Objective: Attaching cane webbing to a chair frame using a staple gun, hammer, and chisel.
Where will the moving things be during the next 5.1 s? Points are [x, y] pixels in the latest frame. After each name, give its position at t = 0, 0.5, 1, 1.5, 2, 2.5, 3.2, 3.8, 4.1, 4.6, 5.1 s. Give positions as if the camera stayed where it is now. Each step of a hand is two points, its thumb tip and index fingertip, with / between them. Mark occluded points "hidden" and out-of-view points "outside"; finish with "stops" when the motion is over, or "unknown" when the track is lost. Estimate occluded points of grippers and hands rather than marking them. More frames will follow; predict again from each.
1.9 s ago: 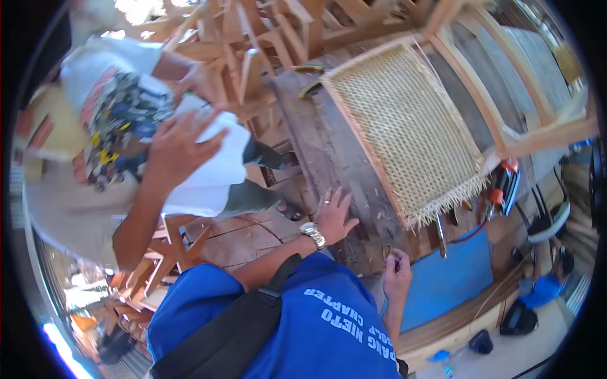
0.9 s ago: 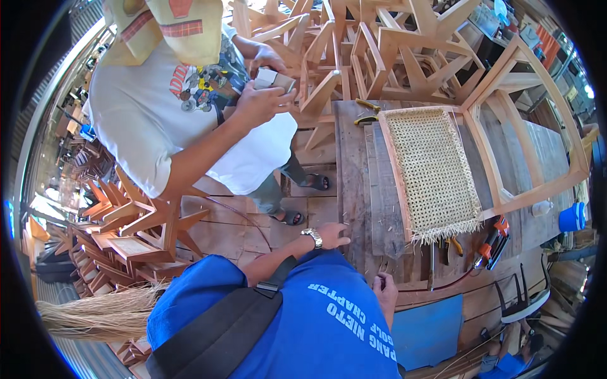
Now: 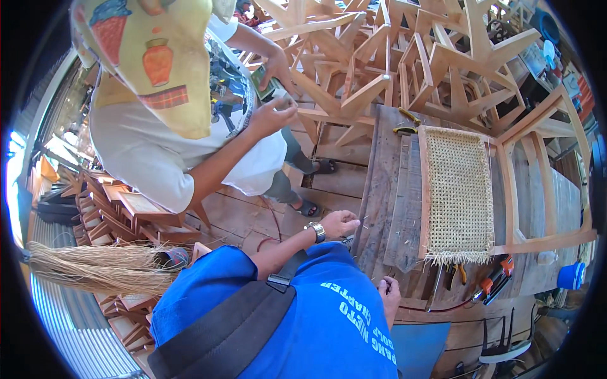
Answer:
strip of metal staples: hidden hidden hidden [305, 104] [333, 133] [341, 141] [392, 201] [403, 228] [399, 233] [397, 236] [414, 249]
left hand: [358, 223]/[355, 221] [347, 203]/[348, 206] [351, 196]/[352, 198] [328, 164]/[335, 170] [297, 145]/[324, 141] [328, 138]/[352, 138] [392, 203]/[393, 203] [411, 228]/[407, 223] [398, 236]/[399, 231] [300, 134]/[315, 136] [273, 104]/[315, 96]
right hand: [383, 281]/[384, 279] [382, 285]/[383, 282] [380, 284]/[380, 282] [382, 284]/[382, 282] [384, 287]/[385, 285] [383, 289]/[384, 287] [398, 258]/[404, 248] [400, 245]/[406, 237] [390, 246]/[389, 244] [391, 252]/[389, 251] [410, 266]/[410, 262]

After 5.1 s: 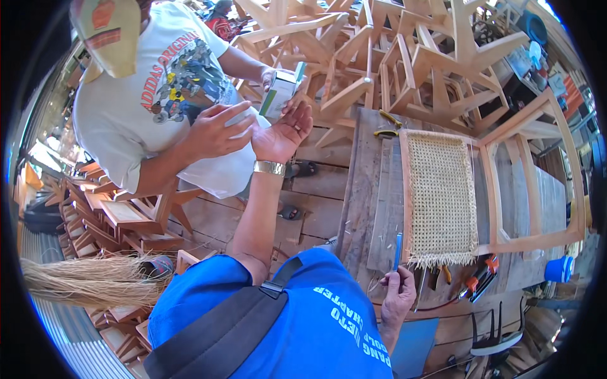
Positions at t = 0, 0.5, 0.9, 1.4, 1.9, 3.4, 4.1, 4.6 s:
strip of metal staples: [397, 255] [392, 262] [406, 257] [456, 344] [496, 297] hidden [495, 271] hidden
green and white staple box: [282, 93] [315, 126] [346, 228] [457, 286] [504, 265] [501, 249] stops
left hand: [251, 111]/[294, 102] [294, 123]/[312, 123] [338, 205]/[348, 215] [463, 269]/[459, 276] [506, 261]/[500, 257] [377, 302]/[371, 295] [365, 294]/[358, 290] [348, 259]/[345, 258]
right hand: [394, 272]/[394, 267] [397, 279]/[404, 273] [411, 286]/[416, 280] [445, 353]/[445, 353] [492, 305]/[492, 304] [495, 277]/[493, 278] [495, 274]/[495, 274] [470, 287]/[465, 288]

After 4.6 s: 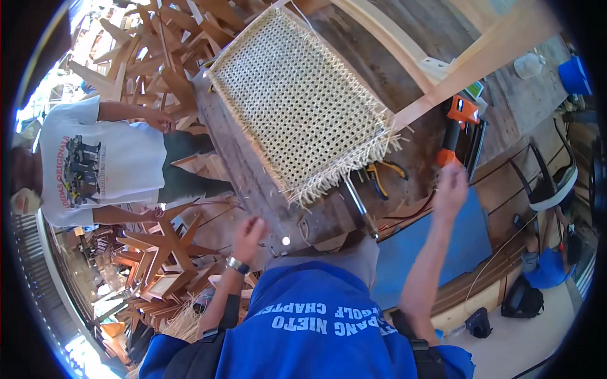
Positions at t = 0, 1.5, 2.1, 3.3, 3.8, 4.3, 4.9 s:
metal-shafted hammer: [358, 204] [321, 263] [302, 271] [280, 267] [279, 269] [293, 245] [296, 212]
chisel with white metal handle: hidden hidden hidden hidden hidden [179, 67] [248, 132]
left hand: [260, 222]/[263, 220] [223, 129]/[224, 126] [234, 82]/[236, 72] [248, 74]/[252, 70] [242, 71]/[248, 63] [181, 57]/[188, 55] [253, 141]/[263, 124]
right hand: [450, 166]/[444, 167] [324, 259]/[319, 264] [304, 274]/[293, 277] [285, 270]/[275, 271] [273, 269]/[267, 270] [289, 251]/[289, 250] [293, 222]/[295, 231]

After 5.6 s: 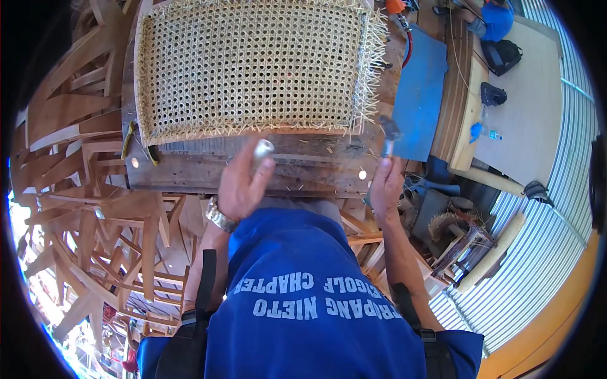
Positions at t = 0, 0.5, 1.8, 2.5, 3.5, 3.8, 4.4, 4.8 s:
orange pneumatic staple gun: [398, 6] [398, 6] [462, 57] [457, 96] [429, 110] [413, 115] [404, 106] [400, 107]
metal-shafted hammer: [388, 147] [371, 109] [377, 120] [377, 120] [377, 120] hidden hidden hidden
chisel with white metal handle: [262, 152] [215, 168] [360, 161] [345, 158] [337, 153] [353, 146] [357, 147] [358, 147]
left hand: [272, 160]/[265, 136] [246, 191]/[253, 187] [370, 153]/[368, 141] [365, 144]/[337, 113] [367, 137]/[344, 109] [366, 129]/[343, 104] [367, 133]/[348, 105] [371, 133]/[350, 105]
right hand: [382, 159]/[379, 162] [368, 113]/[368, 102] [455, 60]/[457, 57] [451, 111]/[444, 95] [427, 129]/[425, 120] [417, 133]/[410, 119] [412, 128]/[405, 112] [407, 129]/[403, 116]

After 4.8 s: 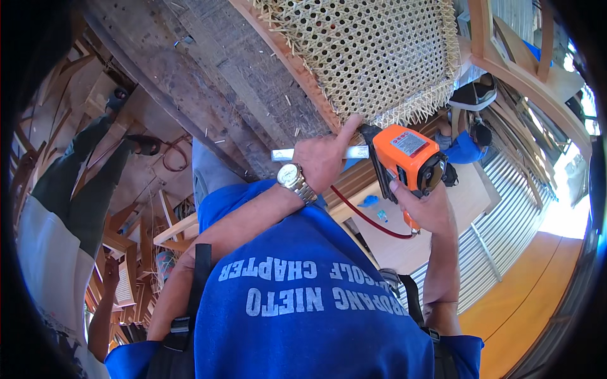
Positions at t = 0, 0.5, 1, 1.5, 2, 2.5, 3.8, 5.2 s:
orange pneumatic staple gun: [402, 163] [403, 162] [404, 163] [404, 165] [419, 177] [420, 180] [415, 212] [421, 194]
chisel with white metal handle: [320, 153] [321, 154] [321, 154] [321, 154] [322, 153] [317, 150] [334, 142] [269, 139]
left hand: [341, 151]/[356, 115] [341, 151]/[357, 115] [342, 153]/[359, 116] [342, 148]/[359, 116] [344, 152]/[360, 116] [338, 144]/[355, 113] [363, 142]/[370, 115] [277, 142]/[282, 110]
right hand: [394, 185]/[397, 171] [392, 186]/[393, 168] [392, 187]/[395, 170] [388, 186]/[391, 170] [403, 196]/[408, 185] [407, 193]/[407, 195] [410, 216]/[414, 196] [428, 196]/[416, 177]

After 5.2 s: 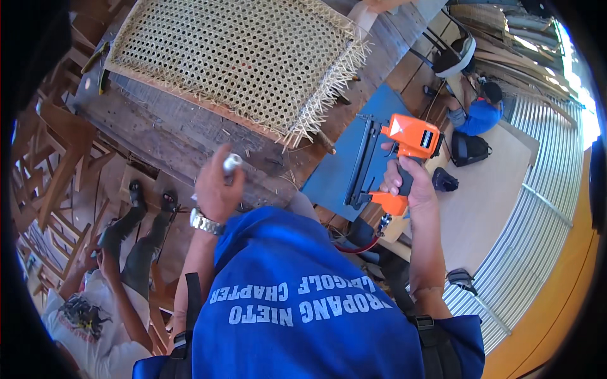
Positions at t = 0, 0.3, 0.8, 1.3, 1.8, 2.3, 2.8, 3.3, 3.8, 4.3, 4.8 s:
orange pneumatic staple gun: [398, 159] [415, 163] [441, 181] [427, 165] [395, 140] [335, 136] [320, 127] [413, 89] [398, 37] [402, 41] [392, 40]
chisel with white metal handle: [229, 166] [203, 145] [334, 203] [287, 167] [262, 166] [276, 169] [277, 176] [261, 173] [254, 191] [251, 173] [244, 132]
left hand: [237, 166]/[229, 141] [202, 150]/[201, 133] [342, 190]/[346, 181] [293, 164]/[291, 150] [300, 159]/[268, 120] [305, 163]/[287, 122] [304, 168]/[291, 134] [287, 174]/[287, 130] [262, 188]/[256, 159] [267, 166]/[256, 156] [258, 123]/[249, 120]
right hand: [405, 156]/[386, 145] [415, 152]/[399, 143] [447, 190]/[420, 168] [450, 168]/[417, 153] [395, 153]/[395, 143] [358, 168]/[360, 151] [353, 159]/[357, 146] [407, 100]/[410, 96] [387, 54]/[393, 34] [383, 46]/[391, 32] [311, 128]/[315, 120]

